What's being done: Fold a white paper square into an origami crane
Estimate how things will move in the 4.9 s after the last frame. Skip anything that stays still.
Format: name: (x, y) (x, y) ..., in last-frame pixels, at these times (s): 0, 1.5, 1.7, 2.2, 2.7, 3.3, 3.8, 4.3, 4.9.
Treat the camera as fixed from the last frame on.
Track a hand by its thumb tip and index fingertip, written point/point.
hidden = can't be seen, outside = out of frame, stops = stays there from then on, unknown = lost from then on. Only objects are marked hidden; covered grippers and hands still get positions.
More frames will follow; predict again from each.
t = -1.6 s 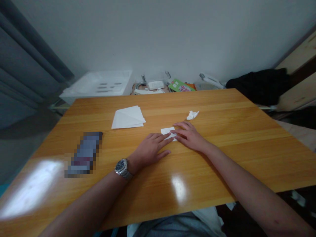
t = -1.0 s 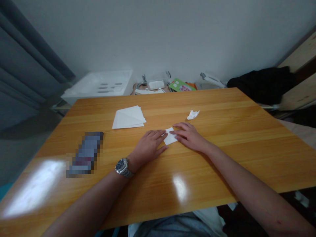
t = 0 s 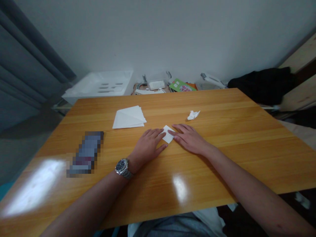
left hand: (167, 145)/(167, 135) (166, 142)/(166, 137) (165, 141)/(165, 138) (167, 142)/(165, 140) (164, 138)/(162, 138) (166, 141)/(168, 139) (168, 146)/(170, 138) (170, 147)/(169, 138) (170, 149)/(172, 140)
right hand: (175, 138)/(168, 132) (175, 139)/(170, 137) (173, 141)/(170, 140) (172, 139)/(171, 141) (171, 139)/(170, 139) (174, 136)/(171, 138) (175, 136)/(170, 136) stops

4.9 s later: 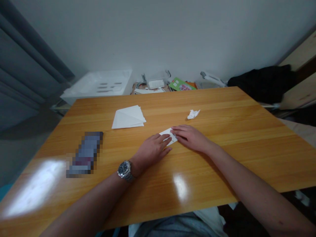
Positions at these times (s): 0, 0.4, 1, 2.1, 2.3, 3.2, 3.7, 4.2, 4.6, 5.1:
left hand: (170, 149)/(172, 140) (170, 149)/(172, 141) (172, 150)/(173, 140) (172, 152)/(175, 139) (173, 152)/(175, 140) (173, 153)/(174, 140) (173, 153)/(175, 141) stops
right hand: (176, 137)/(170, 134) (176, 137)/(169, 134) (177, 136)/(171, 131) (177, 137)/(171, 132) (176, 136)/(171, 132) (176, 136)/(169, 131) (176, 136)/(169, 128) (173, 136)/(170, 128) (174, 130)/(171, 125) (172, 131)/(172, 123)

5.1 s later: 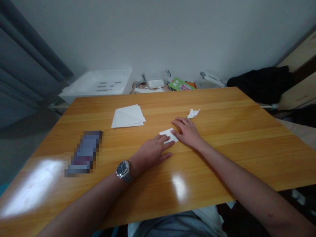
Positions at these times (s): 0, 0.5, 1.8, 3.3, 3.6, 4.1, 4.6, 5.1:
left hand: (171, 154)/(174, 143) (168, 149)/(170, 141) (167, 146)/(168, 141) (165, 143)/(166, 139) (165, 144)/(166, 139) (166, 142)/(166, 139) (164, 139)/(167, 133) (169, 149)/(173, 138)
right hand: (172, 130)/(172, 122) (176, 132)/(172, 130) (175, 136)/(170, 130) (171, 143)/(167, 139) (171, 142)/(167, 138) (171, 138)/(168, 138) (175, 129)/(174, 126) (176, 130)/(174, 127)

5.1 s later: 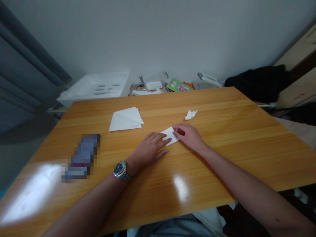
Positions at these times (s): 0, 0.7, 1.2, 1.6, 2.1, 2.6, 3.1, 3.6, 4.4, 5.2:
left hand: (167, 151)/(171, 140) (167, 150)/(170, 139) (166, 149)/(168, 141) (164, 146)/(167, 138) (166, 153)/(171, 142) (168, 154)/(171, 145) (167, 154)/(171, 148) (167, 155)/(172, 145) (167, 155)/(172, 147) (168, 161)/(173, 145)
right hand: (174, 132)/(172, 129) (173, 138)/(169, 138) (172, 142)/(168, 142) (174, 140)/(169, 138) (174, 137)/(171, 138) (173, 136)/(172, 137) (171, 134)/(173, 135) stops

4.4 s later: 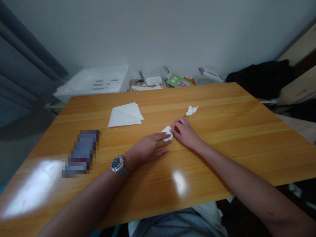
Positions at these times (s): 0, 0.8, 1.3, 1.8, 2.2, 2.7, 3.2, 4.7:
left hand: (167, 151)/(172, 143) (168, 157)/(173, 141) (167, 155)/(173, 142) (168, 155)/(173, 143) (168, 156)/(172, 142) (166, 159)/(172, 146) (166, 157)/(172, 147) (167, 151)/(173, 139)

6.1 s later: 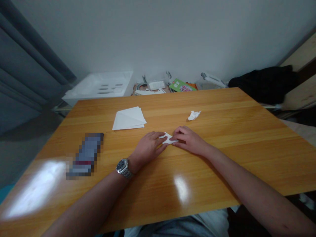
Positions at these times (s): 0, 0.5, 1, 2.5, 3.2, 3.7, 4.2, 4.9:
left hand: (167, 145)/(168, 139) (166, 142)/(166, 140) (166, 142)/(164, 144) (169, 146)/(170, 140) (170, 149)/(171, 141) (172, 154)/(175, 145) stops
right hand: (173, 144)/(170, 142) (172, 141)/(170, 142) (173, 140)/(172, 141) (175, 134)/(172, 135) (175, 139)/(170, 136) (175, 137)/(170, 135) (179, 134)/(172, 133) (178, 138)/(171, 136)

